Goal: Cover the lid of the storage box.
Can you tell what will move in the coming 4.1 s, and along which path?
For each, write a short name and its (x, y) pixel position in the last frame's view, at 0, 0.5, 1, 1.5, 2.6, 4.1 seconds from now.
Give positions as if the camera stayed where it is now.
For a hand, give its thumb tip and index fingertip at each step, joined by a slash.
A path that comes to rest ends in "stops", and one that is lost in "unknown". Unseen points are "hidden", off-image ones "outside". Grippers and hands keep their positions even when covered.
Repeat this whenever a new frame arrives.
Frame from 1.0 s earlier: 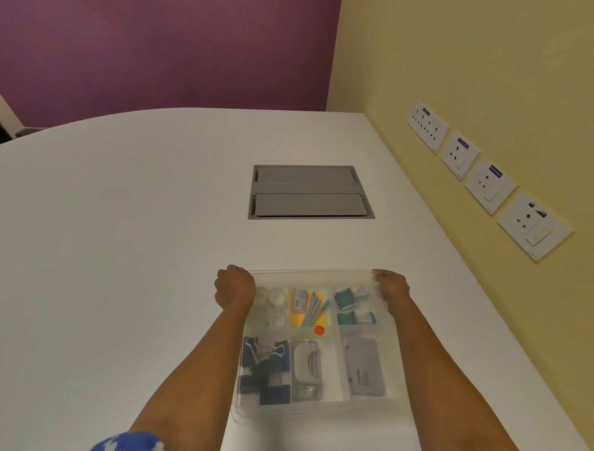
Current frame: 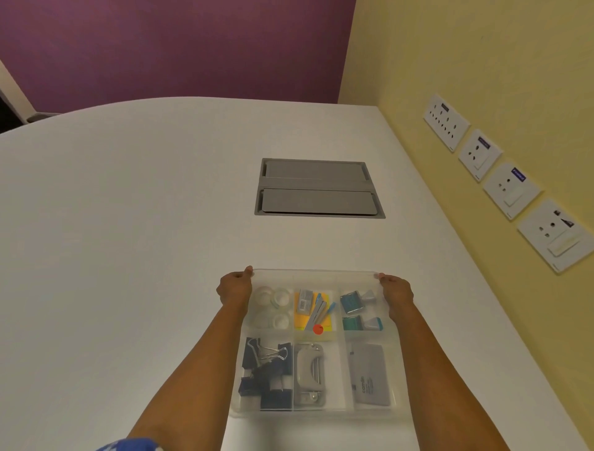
left hand: (248, 268)/(246, 278) (242, 279)/(240, 286) (232, 336)/(235, 342) (227, 399)/(230, 399) (271, 356)/(260, 333) (286, 290)/(273, 260)
right hand: (382, 274)/(383, 280) (388, 284)/(386, 287) (399, 336)/(394, 338) (404, 390)/(399, 387) (374, 357)/(394, 328) (346, 287)/(351, 277)

